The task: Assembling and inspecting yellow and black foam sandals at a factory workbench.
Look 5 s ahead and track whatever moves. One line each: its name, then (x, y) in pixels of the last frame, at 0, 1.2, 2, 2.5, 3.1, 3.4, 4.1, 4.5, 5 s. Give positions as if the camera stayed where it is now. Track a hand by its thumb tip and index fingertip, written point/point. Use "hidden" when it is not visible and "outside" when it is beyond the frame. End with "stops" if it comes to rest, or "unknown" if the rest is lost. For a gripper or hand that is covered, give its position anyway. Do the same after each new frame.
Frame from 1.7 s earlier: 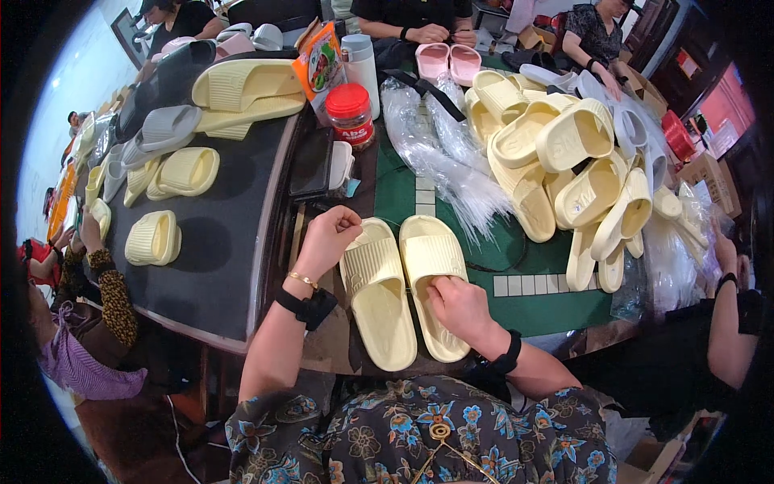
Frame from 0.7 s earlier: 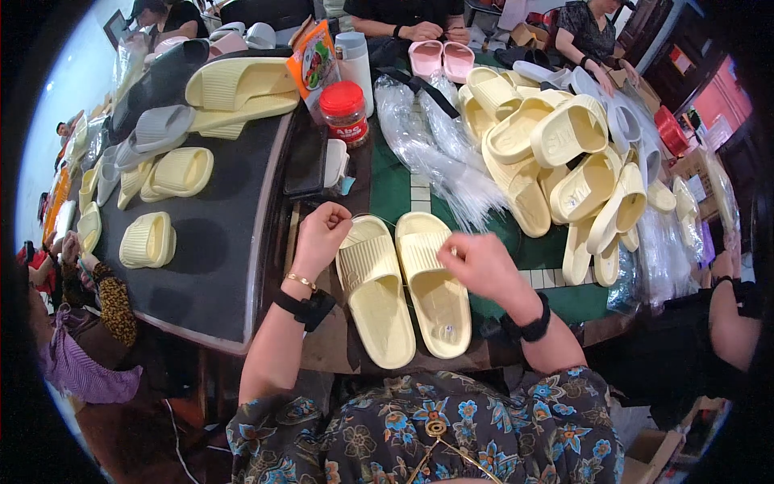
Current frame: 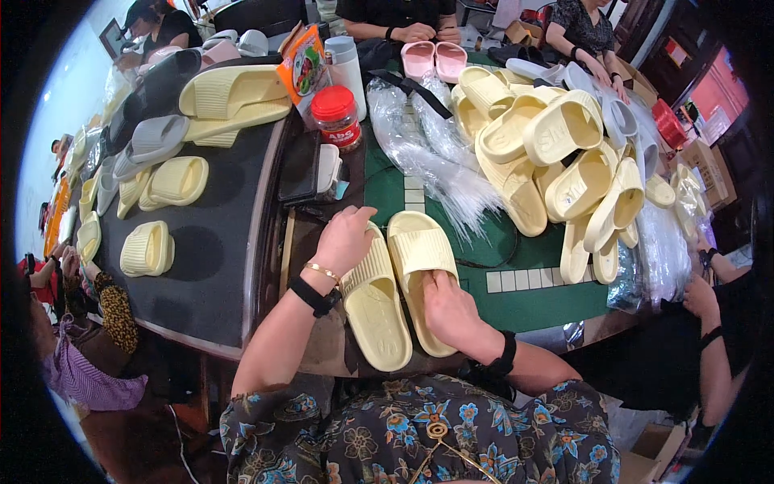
thin clear plastic tie: (387, 230) (383, 206) (386, 240) (376, 252) (394, 226) (396, 226) (404, 259) (398, 282) (393, 269)
left hand: (367, 231)/(373, 213) (369, 209)/(368, 202) (324, 240)/(320, 249) (331, 225)/(329, 226) (379, 218)/(379, 210) (381, 222)/(379, 216) stops
right hand: (430, 299)/(430, 275) (397, 207)/(394, 207) (443, 197)/(444, 196) (433, 308)/(441, 290) (413, 290)/(414, 271) (410, 289)/(412, 268) (443, 301)/(441, 282) (417, 346)/(414, 330) (412, 327)/(414, 325)

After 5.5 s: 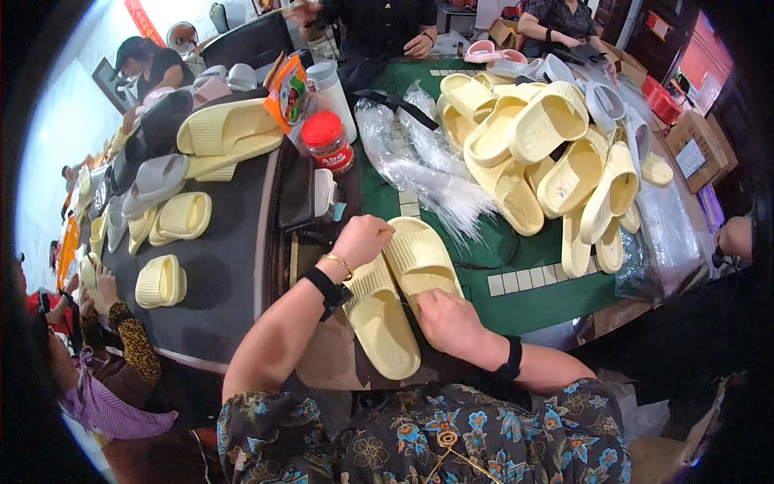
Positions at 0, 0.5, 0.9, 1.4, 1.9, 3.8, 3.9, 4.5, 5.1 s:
yellow foam sandal: (424, 276) (426, 281) (430, 284) (431, 283) (433, 282) (429, 295) stops
thin clear plastic tie: (403, 272) (405, 262) (408, 294) (407, 294) (407, 298) (391, 246) stops
left hand: (389, 234)/(390, 232) (395, 234)/(395, 230) (398, 241)/(398, 239) (398, 241)/(399, 239) (397, 240)/(399, 239) (387, 250)/(383, 237) (387, 250)/(382, 237) (385, 250)/(384, 247) (387, 252)/(386, 248)
right hand: (426, 313)/(428, 311) (427, 295)/(430, 288) (446, 323)/(451, 317) (436, 325)/(438, 320) (441, 333)/(442, 327) (399, 242)/(396, 240) stops

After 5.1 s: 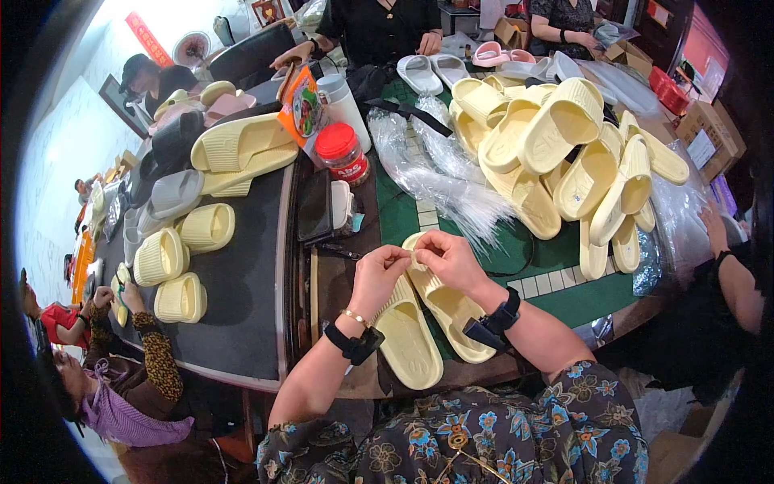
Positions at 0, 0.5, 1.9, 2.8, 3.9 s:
yellow foam sandal: (450, 304) (450, 304) (451, 295) (613, 105) (613, 105)
yellow foam sandal: (178, 299) (178, 299) (178, 298) (220, 346) (382, 347)
yellow foam sandal: hidden hidden hidden (168, 284) (482, 279)
left hand: (407, 261)/(406, 257) (410, 263)/(407, 258) (191, 303)/(164, 301) (235, 394)/(193, 374) (356, 307)/(373, 301)
right hand: (420, 253)/(419, 251) (418, 256)/(421, 254) (447, 290)/(434, 251) (579, 134)/(598, 100) (504, 226)/(495, 223)

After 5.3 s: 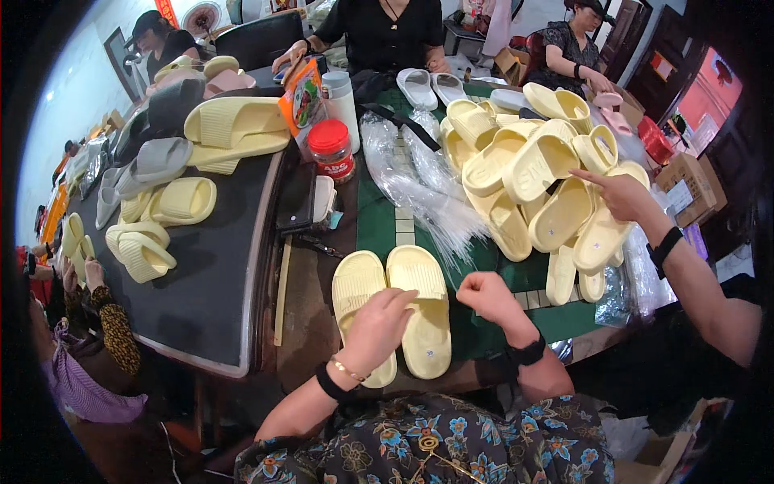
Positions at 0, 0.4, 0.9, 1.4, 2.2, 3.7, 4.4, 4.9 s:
thin clear plastic tie: hidden hidden hidden hidden (381, 340) (390, 281) (385, 260) (387, 254)
left hand: (407, 311)/(412, 292) (431, 315)/(437, 305) (429, 306)/(426, 302) (385, 343)/(386, 343) (347, 329)/(341, 319) (332, 264)/(323, 275) (341, 262)/(339, 262) (372, 259)/(370, 257)
right hand: (459, 295)/(464, 300) (447, 321)/(451, 322) (433, 231)/(414, 215) (443, 222)/(424, 205) (447, 368)/(451, 365) (448, 260)/(450, 256) (427, 237)/(431, 240) (401, 246)/(399, 254)

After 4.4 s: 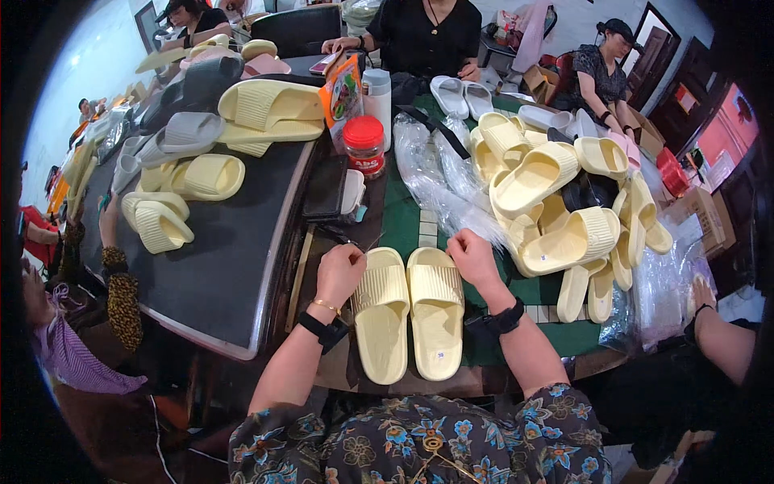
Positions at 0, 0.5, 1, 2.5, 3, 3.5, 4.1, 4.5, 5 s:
left hand: (362, 257)/(359, 256) (396, 256)/(394, 255) (403, 267)/(401, 263) stops
right hand: (448, 242)/(452, 246) (424, 248)/(421, 255) (424, 252)/(420, 259) (422, 255)/(416, 261) (419, 261)/(414, 261) (421, 260)/(416, 262) (421, 261)/(417, 261) (421, 263)/(419, 260) (426, 259)/(422, 254)

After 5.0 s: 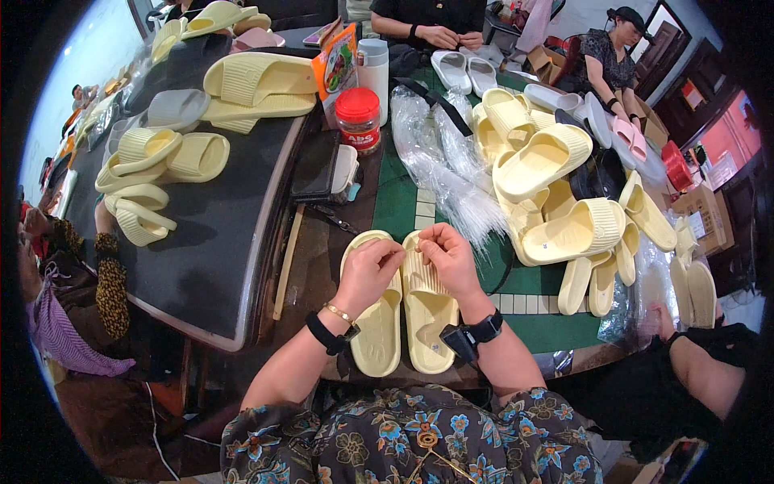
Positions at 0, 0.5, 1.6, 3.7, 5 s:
nested pair of yellow foam sandals: (139, 214) (139, 214) (139, 214) (178, 282) (398, 299)
left hand: (401, 255)/(398, 252) (404, 257)/(400, 253) (403, 260)/(399, 256) (210, 337)/(172, 317) (322, 331)/(335, 316)
right hand: (422, 243)/(419, 238) (421, 242)/(419, 235) (416, 247)/(412, 239) (578, 153)/(585, 130) (487, 257)/(479, 247)

